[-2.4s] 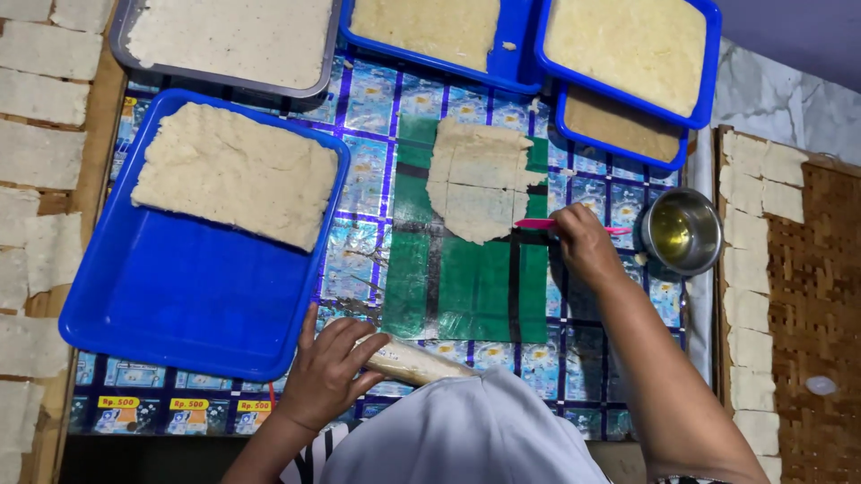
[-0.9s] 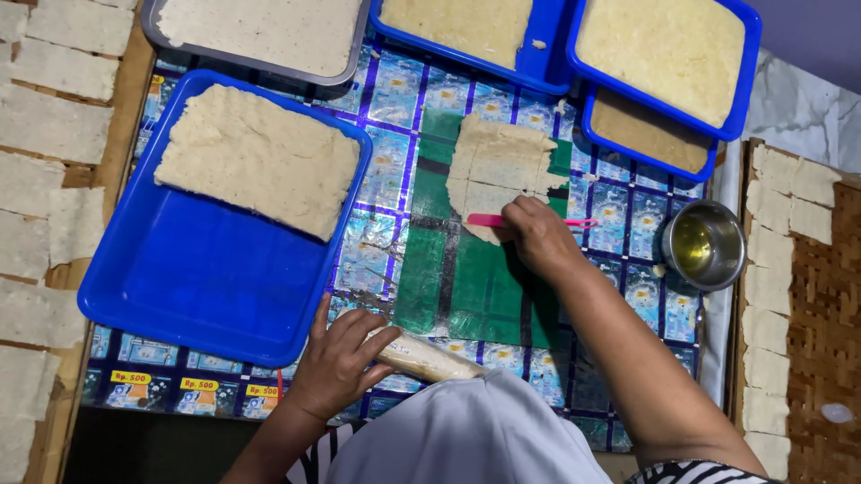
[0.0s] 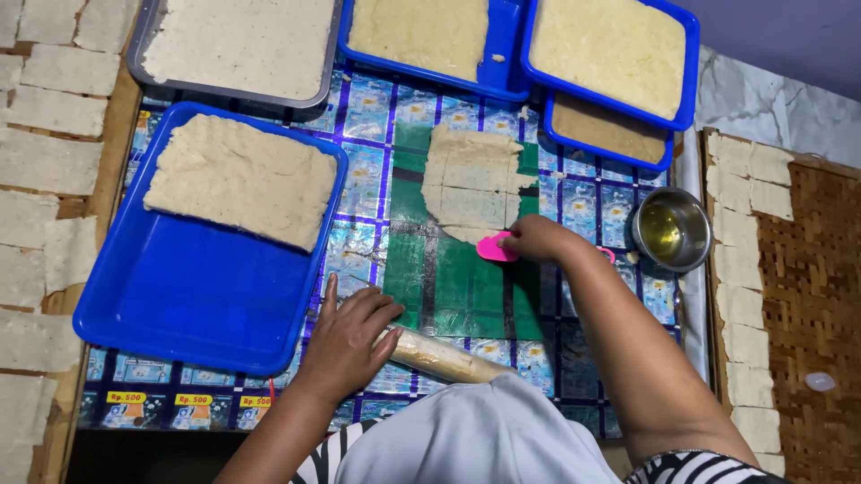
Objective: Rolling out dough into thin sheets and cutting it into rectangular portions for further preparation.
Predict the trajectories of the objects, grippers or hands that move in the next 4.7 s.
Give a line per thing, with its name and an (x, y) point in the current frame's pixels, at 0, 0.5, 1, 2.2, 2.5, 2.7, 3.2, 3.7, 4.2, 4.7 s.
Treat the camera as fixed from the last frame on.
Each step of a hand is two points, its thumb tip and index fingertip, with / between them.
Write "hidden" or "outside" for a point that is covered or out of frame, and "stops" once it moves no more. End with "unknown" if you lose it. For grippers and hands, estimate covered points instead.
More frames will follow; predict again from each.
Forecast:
pink spatula: (527, 250) (468, 215) (567, 207) (468, 259) (451, 257) (446, 247) (494, 158) (521, 186) (514, 249) (502, 248)
plastic-wrapped rolling pin: (428, 355) (409, 350) (403, 356) (404, 356) (400, 354) (401, 355) (402, 354) (394, 356) stops
thin dough sheet with ragged edges: (475, 179) (472, 161) (472, 165) (472, 165) (472, 165) (472, 165) (460, 151) (465, 156) (480, 161) (480, 161)
left hand: (398, 331)/(398, 310) (393, 336)/(392, 322) (390, 341)/(390, 325) (389, 339)/(390, 323) (389, 339)/(390, 324) (390, 341)/(389, 326) (390, 343)/(390, 326) (385, 343)/(386, 327) (427, 293)/(436, 273) (470, 200)/(477, 199)
right hand: (505, 245)/(516, 247) (456, 202)/(462, 212) (545, 202)/(544, 178) (464, 262)/(447, 230) (440, 265)/(438, 235) (437, 257)/(436, 226) (493, 154)/(495, 153) (515, 175)/(522, 173) (521, 237)/(518, 244) (512, 234)/(507, 239)

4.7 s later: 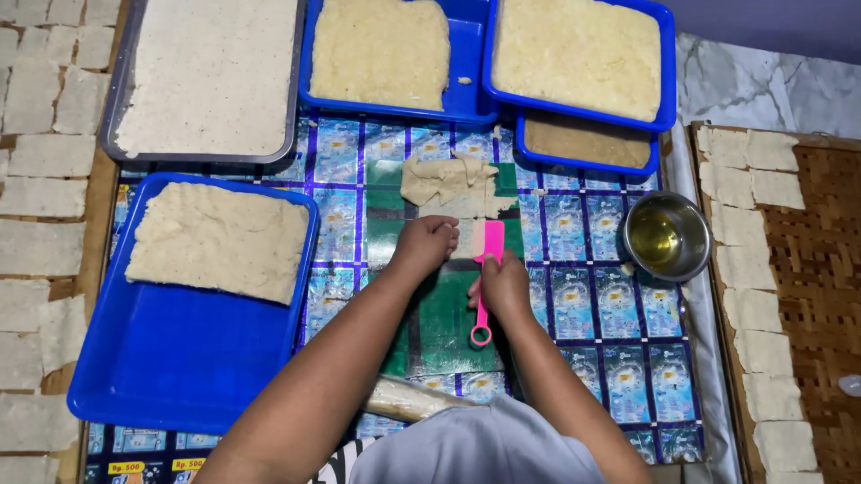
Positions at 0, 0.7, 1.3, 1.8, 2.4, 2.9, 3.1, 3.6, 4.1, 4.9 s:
pink spatula: (487, 273) (487, 273) (462, 273) (453, 280) (442, 280) (517, 271) stops
small rectangular dough piece: (463, 238) (459, 242) (443, 241) (419, 242) (386, 240) (452, 226) (522, 230) (770, 232) (779, 222) (799, 225)
left hand: (448, 229)/(457, 226) (455, 232)/(451, 231) (429, 233)/(430, 227) (390, 232)/(395, 227) (357, 226)/(357, 223) (440, 210)/(439, 204) (513, 216)/(512, 205) (729, 226)/(732, 217) (741, 215)/(739, 214) (777, 211)/(769, 195)
right hand: (491, 259)/(489, 264) (489, 261)/(491, 271) (463, 260)/(460, 270) (456, 268)/(452, 277) (439, 273)/(441, 283) (484, 222)/(451, 224) (536, 235)/(524, 225) (815, 237)/(804, 229) (824, 219)/(813, 215) (823, 231)/(808, 221)

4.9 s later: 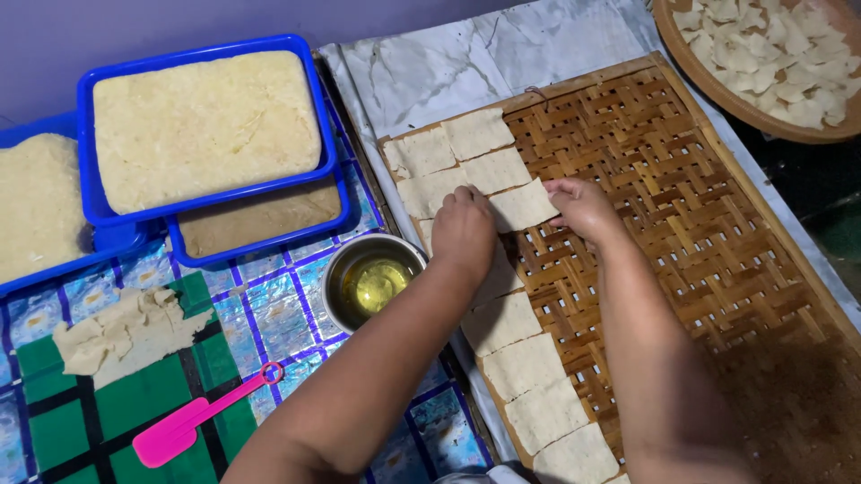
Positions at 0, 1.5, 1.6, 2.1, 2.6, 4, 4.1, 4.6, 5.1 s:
pink spatula: (202, 414) (315, 370) (303, 367) (197, 357) (132, 389) (295, 359) (303, 357) (292, 344) (292, 344)
plastic-wrapped rolling pin: hidden outside outside outside outside outside outside outside (42, 360)
thin dough sheet with ragged edges: (128, 335) (128, 335) (128, 335) (112, 337) (49, 357) (67, 358) (62, 363) outside outside
small rectangular dough piece: (522, 206) (467, 245) stops
left hand: (478, 209)/(470, 192) outside outside outside outside (129, 343)/(68, 313) (130, 347)/(73, 313) outside (46, 389)/(8, 347)
right hand: (556, 197)/(545, 188) (341, 407)/(354, 402) (330, 407)/(339, 398) (201, 379)/(192, 374) (159, 430)/(137, 376) (306, 390)/(316, 353) (320, 392)/(324, 355) outside (91, 332)/(136, 310)

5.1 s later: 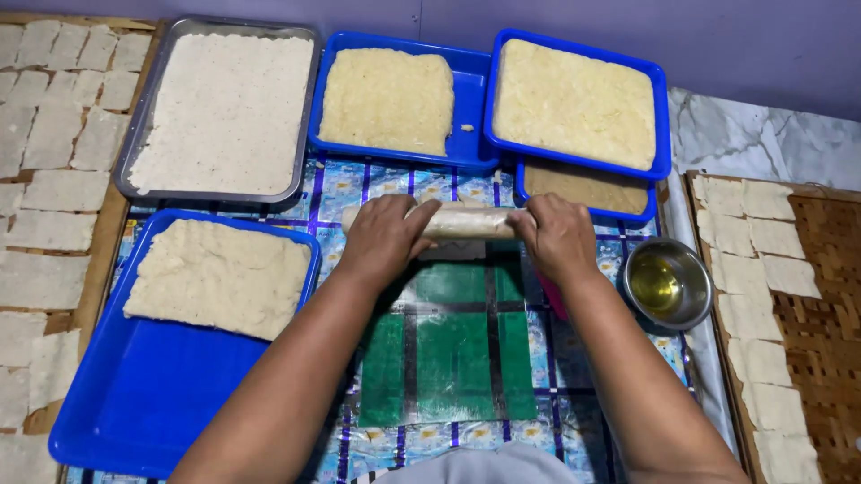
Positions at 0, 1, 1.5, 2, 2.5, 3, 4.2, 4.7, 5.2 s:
plastic-wrapped rolling pin: (447, 223) (450, 235) (449, 242) (450, 244) (448, 258) (448, 250) (449, 233) (445, 228) (440, 226)
thin dough sheet with ragged edges: (453, 249) (457, 242) (453, 217) (455, 218) (454, 228) (452, 226) (448, 265) (451, 264) (446, 255)
left hand: (426, 245)/(434, 203) (411, 187)/(395, 147) (410, 219)/(395, 183) (408, 222)/(397, 183) (401, 229)/(387, 191) (399, 220)/(386, 182) (408, 244)/(412, 210) (407, 241)/(407, 205) (405, 191)/(395, 155)
right hand: (508, 218)/(530, 217) (501, 202)/(503, 180) (486, 230)/(495, 193) (485, 239)/(499, 200) (486, 241)/(499, 207) (489, 231)/(501, 196) (505, 251)/(495, 217) (485, 241)/(480, 212) (476, 201)/(479, 165)

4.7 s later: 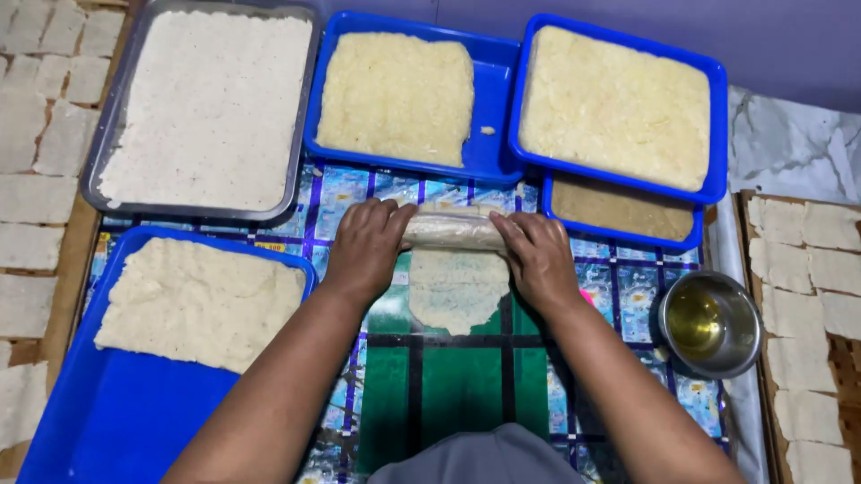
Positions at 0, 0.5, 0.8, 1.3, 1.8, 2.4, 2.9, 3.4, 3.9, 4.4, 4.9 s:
plastic-wrapped rolling pin: (452, 233) (447, 230) (448, 246) (447, 265) (446, 274) (447, 296) (450, 310) (456, 344) (435, 357) (448, 250) (454, 253)
thin dough sheet with ragged edges: (457, 273) (452, 263) (451, 267) (451, 248) (450, 253) (450, 256) (452, 257) (450, 261) (446, 268) (450, 292) (455, 289)
left hand: (411, 245)/(412, 207) (410, 192)/(400, 151) (411, 232)/(403, 191) (401, 239)/(394, 194) (399, 238)/(388, 197) (403, 293)/(396, 249) (418, 286)/(400, 244) (411, 341)/(417, 315) (386, 363)/(394, 332) (408, 257)/(414, 226) (416, 238)/(403, 237)
right hand: (495, 247)/(491, 216) (487, 203)/(491, 163) (484, 237)/(491, 210) (490, 248)/(494, 209) (487, 245)/(489, 212) (487, 297)/(502, 255) (490, 292)/(498, 252) (498, 232)/(495, 213) (472, 242)/(471, 216) (501, 233)/(515, 243) (501, 237)/(510, 232)

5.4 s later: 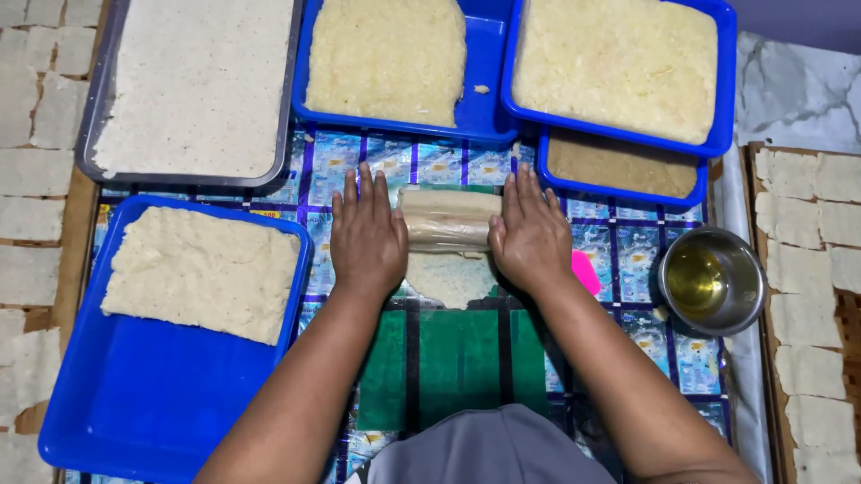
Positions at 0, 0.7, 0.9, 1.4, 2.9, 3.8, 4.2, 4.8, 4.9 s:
plastic-wrapped rolling pin: (448, 231) (451, 234) (453, 256) (455, 254) (449, 276) (457, 283) (449, 306) (453, 244) (453, 247)
thin dough sheet with ragged edges: (451, 257) (452, 258) (453, 238) (456, 236) (452, 247) (458, 244) (455, 246) (456, 259) (454, 234)
left hand: (397, 213)/(380, 176) (401, 181)/(384, 131) (400, 231)/(388, 184) (404, 222)/(394, 174) (401, 252)/(390, 214) (419, 298)/(418, 260) (408, 322)/(406, 283) (413, 190)/(398, 149) (412, 206)/(398, 164)
right hand: (494, 218)/(509, 175) (499, 201)/(509, 164) (495, 239)/(510, 199) (504, 242)/(520, 204) (487, 273)/(510, 227) (498, 302)/(504, 258) (488, 325)/(491, 285) (492, 200)/(501, 157) (491, 214)/(501, 171)

